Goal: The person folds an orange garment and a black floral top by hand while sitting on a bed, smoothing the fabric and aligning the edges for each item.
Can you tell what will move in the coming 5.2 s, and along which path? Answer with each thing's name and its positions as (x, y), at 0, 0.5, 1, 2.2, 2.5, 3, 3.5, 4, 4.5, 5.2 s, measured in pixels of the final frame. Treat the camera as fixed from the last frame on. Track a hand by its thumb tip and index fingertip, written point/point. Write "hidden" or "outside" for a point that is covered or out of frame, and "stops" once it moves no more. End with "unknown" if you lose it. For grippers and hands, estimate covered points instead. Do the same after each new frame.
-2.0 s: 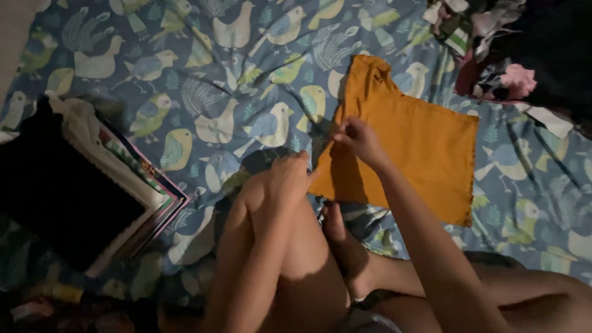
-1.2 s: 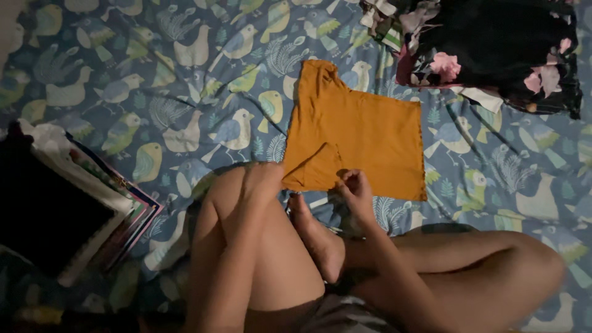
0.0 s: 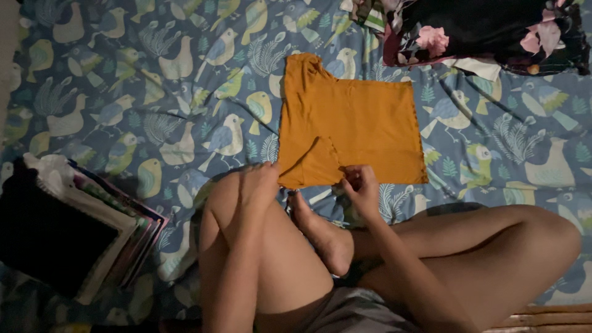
orange garment: (350, 130) (349, 128) (349, 130) (348, 130) (348, 130) (348, 130) (348, 130) (348, 130) (348, 130) (337, 126)
left hand: (275, 181)/(274, 172) (281, 176)/(282, 169) (305, 185)/(305, 171) (329, 220)/(326, 187) (324, 219)/(325, 184) (326, 219)/(324, 186) (327, 181)/(306, 155) (337, 176)/(319, 147) (337, 178)/(319, 147) (275, 117)/(269, 115)
right hand: (344, 180)/(351, 172) (343, 180)/(349, 168) (341, 172)/(345, 158) (304, 167)/(303, 144) (307, 159)/(308, 134) (309, 167)/(310, 141) (331, 176)/(331, 148) (387, 157)/(393, 141) (392, 153)/(407, 134) (358, 154)/(369, 131)

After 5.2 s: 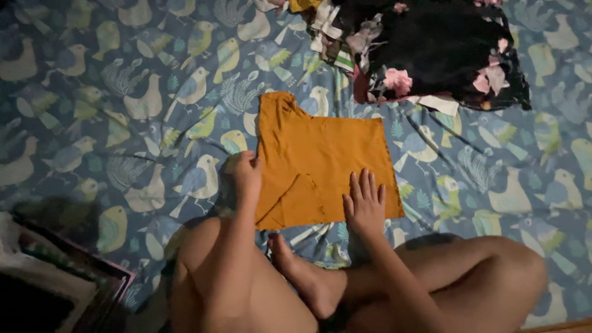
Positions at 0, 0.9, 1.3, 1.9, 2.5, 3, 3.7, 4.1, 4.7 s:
orange garment: (324, 168) (314, 169) (311, 164) (309, 157) (312, 161) (313, 159) (320, 179) (324, 187) (330, 176)
left hand: (259, 156)/(254, 153) (255, 141)/(256, 138) (264, 150)/(255, 149) (252, 140)/(245, 147) (258, 144)/(247, 141) (256, 153)/(249, 147) (250, 152)/(250, 148) (251, 155)/(251, 151) (314, 170)/(309, 162)
right hand: (346, 196)/(355, 173) (320, 142)/(319, 132) (282, 109)/(281, 99) (283, 94)/(287, 85) (272, 109)/(274, 79) (276, 96)/(285, 85) (297, 215)/(293, 209) (343, 192)/(341, 184) (396, 174)/(400, 168)

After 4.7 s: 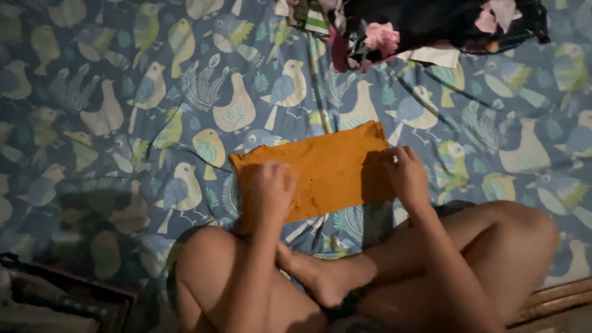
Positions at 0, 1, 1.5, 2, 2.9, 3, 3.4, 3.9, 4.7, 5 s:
left hand: (294, 174)/(287, 167) (305, 183)/(300, 180) (291, 178)/(284, 152) (295, 172)/(281, 150) (296, 172)/(282, 149) (296, 172)/(282, 149) (294, 173)/(280, 151) (294, 172)/(280, 149) (319, 184)/(307, 158) (268, 165)/(247, 143)
right hand: (386, 162)/(389, 153) (398, 159)/(395, 152) (292, 180)/(291, 153) (371, 145)/(381, 123) (382, 123)/(391, 121) (375, 130)/(384, 115) (343, 151)/(352, 126) (323, 167)/(322, 156) (358, 151)/(371, 127) (359, 151)/(372, 127)

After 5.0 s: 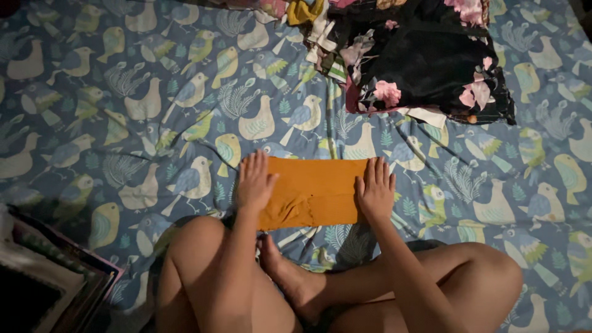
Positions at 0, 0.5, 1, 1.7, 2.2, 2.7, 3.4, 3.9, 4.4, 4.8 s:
left hand: (277, 174)/(263, 151) (272, 172)/(260, 151) (272, 172)/(260, 151) (275, 170)/(263, 149) (274, 170)/(262, 149) (248, 193)/(244, 184) (260, 205)/(254, 207) (265, 199)/(259, 195) (263, 165)/(265, 160) (260, 161)/(261, 160)
right hand: (360, 177)/(374, 159) (309, 181)/(320, 159) (361, 173)/(376, 154) (335, 178)/(343, 160) (353, 182)/(364, 161) (354, 195)/(366, 175) (346, 207)/(357, 187) (268, 223)/(277, 193) (275, 197)/(275, 189) (316, 169)/(317, 169)

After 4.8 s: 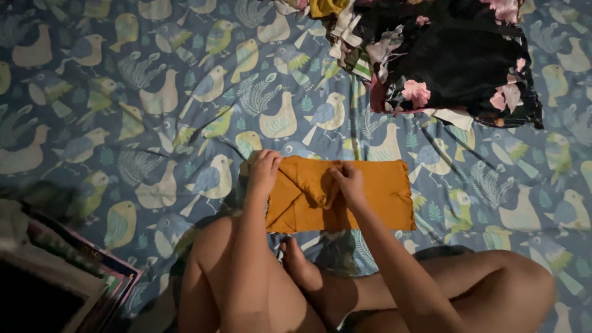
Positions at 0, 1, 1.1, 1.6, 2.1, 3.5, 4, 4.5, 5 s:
orange garment: (340, 194) (338, 191) (340, 192) (340, 193) (338, 193) (338, 188) stops
left hand: (279, 158)/(279, 158) (309, 172)/(319, 157) (315, 175)/(319, 157) (319, 175)/(318, 156) (323, 181)/(317, 157) (336, 198)/(329, 171) (335, 219)/(330, 188) (344, 215)/(334, 188) (346, 222)/(338, 197)
right hand: (334, 169)/(334, 169) (336, 187)/(340, 183) (335, 191)/(337, 189) (332, 195)/(337, 187) (334, 186)/(338, 184) (330, 162)/(339, 144) (338, 164)/(347, 145) (402, 180)/(408, 180) (390, 177)/(398, 179)

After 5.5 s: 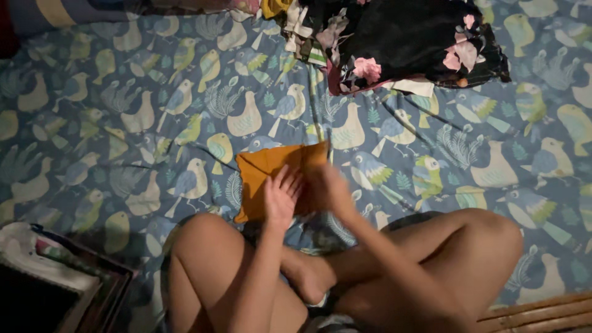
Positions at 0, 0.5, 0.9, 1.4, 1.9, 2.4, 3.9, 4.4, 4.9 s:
orange garment: (287, 179) (272, 180) (271, 180) (256, 188) stops
left hand: (269, 181)/(286, 171) (267, 182)/(264, 165) (248, 181)/(244, 168) (250, 185)/(247, 172) (251, 177)/(236, 158) stops
right hand: (313, 176)/(314, 166) (302, 208)/(299, 191) (318, 190)/(318, 180) (307, 190)/(306, 178) (280, 198)/(285, 175) (254, 178)/(255, 156) (254, 176)/(260, 152) (264, 178)/(272, 154) (279, 180)/(287, 161)

